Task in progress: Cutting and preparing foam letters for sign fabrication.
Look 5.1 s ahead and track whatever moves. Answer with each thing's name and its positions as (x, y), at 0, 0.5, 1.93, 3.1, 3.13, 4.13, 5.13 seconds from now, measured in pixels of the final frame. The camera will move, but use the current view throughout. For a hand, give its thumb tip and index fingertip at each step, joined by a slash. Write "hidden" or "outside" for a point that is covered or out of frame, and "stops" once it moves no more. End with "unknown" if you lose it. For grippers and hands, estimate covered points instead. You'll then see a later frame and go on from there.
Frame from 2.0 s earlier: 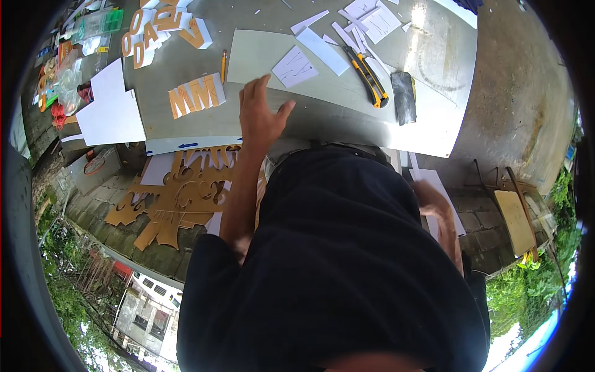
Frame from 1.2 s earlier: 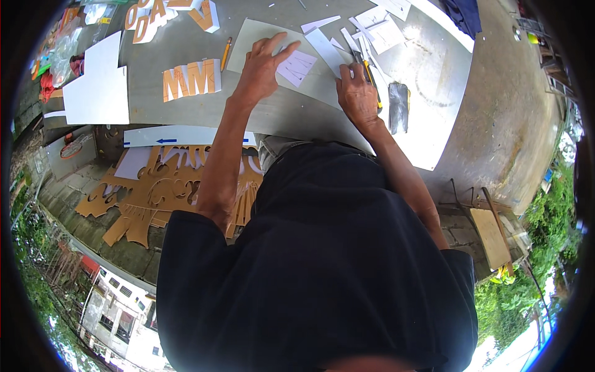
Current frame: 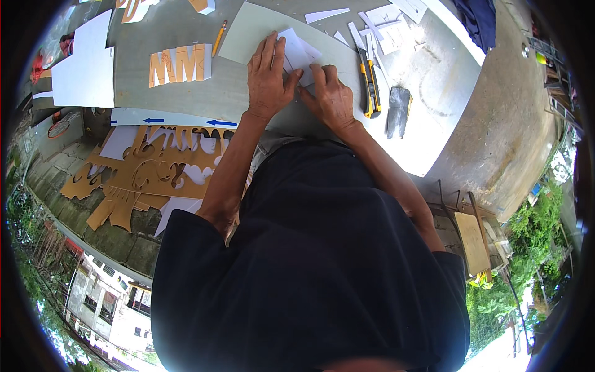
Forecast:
right hand: (304, 90)/(313, 70) (309, 91)/(309, 73) (319, 69)/(315, 55) stops

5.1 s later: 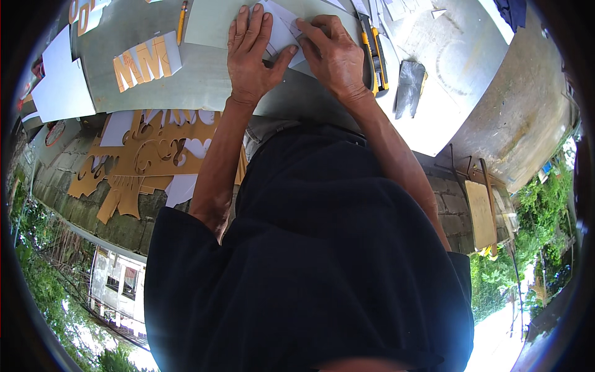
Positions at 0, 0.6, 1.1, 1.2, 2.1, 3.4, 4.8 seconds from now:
yellow and black utility knife: (374, 56) (374, 56) (374, 56) (372, 50) (300, 41) (292, 37) (300, 45)
right hand: (304, 40)/(298, 24) (310, 45)/(306, 26) (367, 63)/(387, 43) (367, 59)/(389, 43) (311, 59)/(319, 40) (310, 66)/(315, 45) (312, 86)/(321, 52)

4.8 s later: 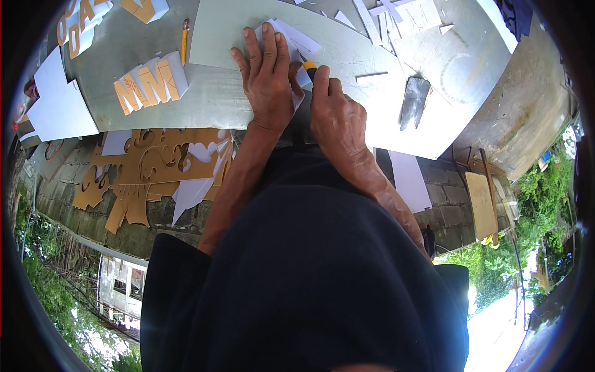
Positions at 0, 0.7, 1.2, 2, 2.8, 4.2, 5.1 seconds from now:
yellow and black utility knife: (311, 70) (324, 72) (310, 57) (302, 54) (320, 74) (344, 68) (318, 28)
white foam piece marked with letter M: (301, 43) (301, 43) (301, 43) (301, 43) (301, 43) (301, 43) (288, 40)
pale rectangular straightedge strip: (290, 54) (292, 51) (290, 50) (287, 50) (292, 51) (245, 40) (274, 45)
left hand: (292, 63)/(280, 35) (296, 61)/(282, 34) (299, 59)/(282, 33) (296, 62)/(283, 34) (296, 59)/(281, 32) (259, 57)/(245, 31) (284, 63)/(274, 26)
right hand: (321, 103)/(329, 70) (324, 97)/(335, 76) (313, 79)/(319, 57) (310, 83)/(320, 66) (327, 104)/(335, 82) (326, 73)/(339, 68) (305, 35)/(313, 22)

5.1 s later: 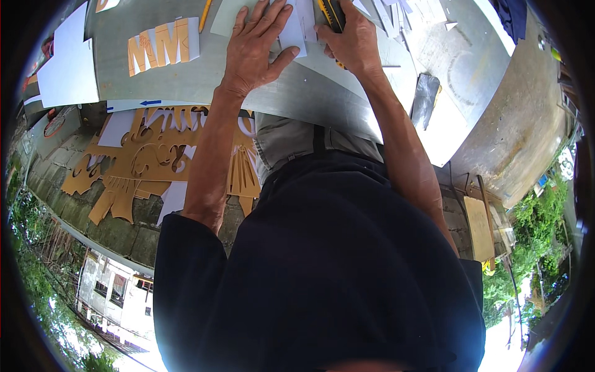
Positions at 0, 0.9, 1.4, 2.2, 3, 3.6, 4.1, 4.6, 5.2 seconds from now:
yellow and black utility knife: (333, 19) (334, 24) (331, 22) (328, 21) (327, 20) (320, 49) (315, 47) (313, 49) (308, 40)
right hand: (321, 24)/(329, 13) (321, 26)/(331, 13) (319, 26)/(332, 13) (319, 26)/(332, 11) (319, 27)/(332, 13) (314, 60)/(327, 62) (309, 59)/(323, 63) (308, 61)/(321, 63) (299, 57)/(316, 60)

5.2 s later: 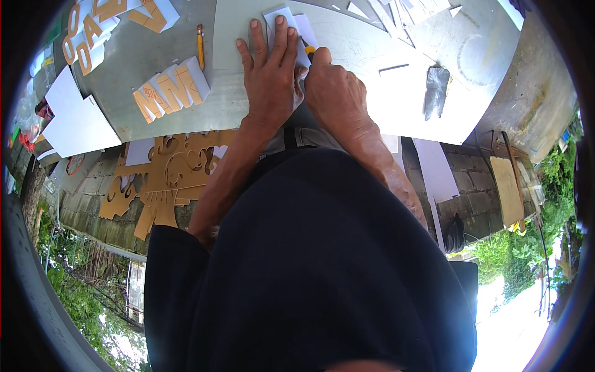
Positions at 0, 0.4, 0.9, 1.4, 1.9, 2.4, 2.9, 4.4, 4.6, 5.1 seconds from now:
yellow and black utility knife: (311, 53) (312, 57) (315, 67) (321, 80) (324, 75) (317, 58) (316, 70) (314, 81) (320, 85) (335, 71)
pale rectangular straightedge strip: (287, 39) (290, 40) (289, 43) (289, 42) (288, 41) (289, 40) (288, 42) (284, 42) (287, 41) (275, 25)
right hand: (305, 73)/(322, 72) (315, 79)/(324, 75) (321, 87)/(326, 85) (326, 102)/(331, 97) (320, 89)/(332, 92) (312, 72)/(326, 75) (316, 89)/(324, 90) (317, 102)/(324, 99) (323, 105)/(328, 104) (328, 83)/(342, 89)

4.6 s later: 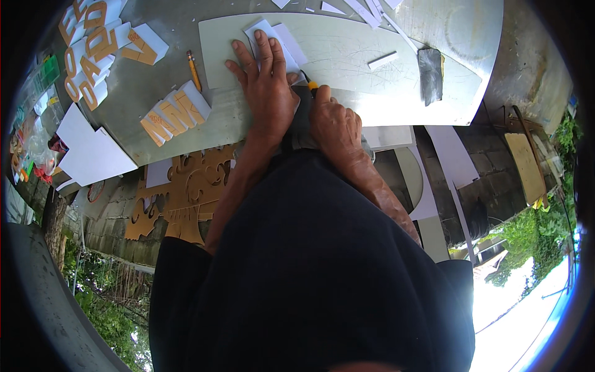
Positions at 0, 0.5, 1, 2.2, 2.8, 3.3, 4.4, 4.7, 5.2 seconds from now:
yellow and black utility knife: (313, 87) (323, 72) (326, 67) (341, 68) (345, 70) (393, 64) (352, 80) (352, 82) (352, 55)
white foam piece marked with letter M: (288, 46) (288, 46) (285, 47) (288, 59) (282, 58) (273, 55) (294, 73) (296, 73) (299, 54)
pale rectangular straightedge strip: (272, 51) (257, 39) (268, 39) (252, 44) (255, 45) (251, 49) (266, 72) (267, 72) (284, 54)
small triangular foam offcut: hidden hidden hidden (294, 56) (298, 54) (356, 41) hidden hidden hidden
left hand: (289, 73)/(275, 40) (273, 68)/(271, 34) (290, 68)/(280, 37) (300, 75)/(266, 32) (293, 73)/(264, 38) (279, 74)/(252, 40) (297, 95)/(268, 54) (295, 95)/(273, 59) (304, 86)/(283, 41)
right hand: (320, 107)/(324, 105) (318, 85)/(333, 88) (306, 67)/(318, 63) (310, 76)/(326, 40) (312, 67)/(337, 50) (365, 57)/(385, 46) (312, 91)/(336, 61) (317, 90)/(336, 66) (327, 69)/(345, 54)

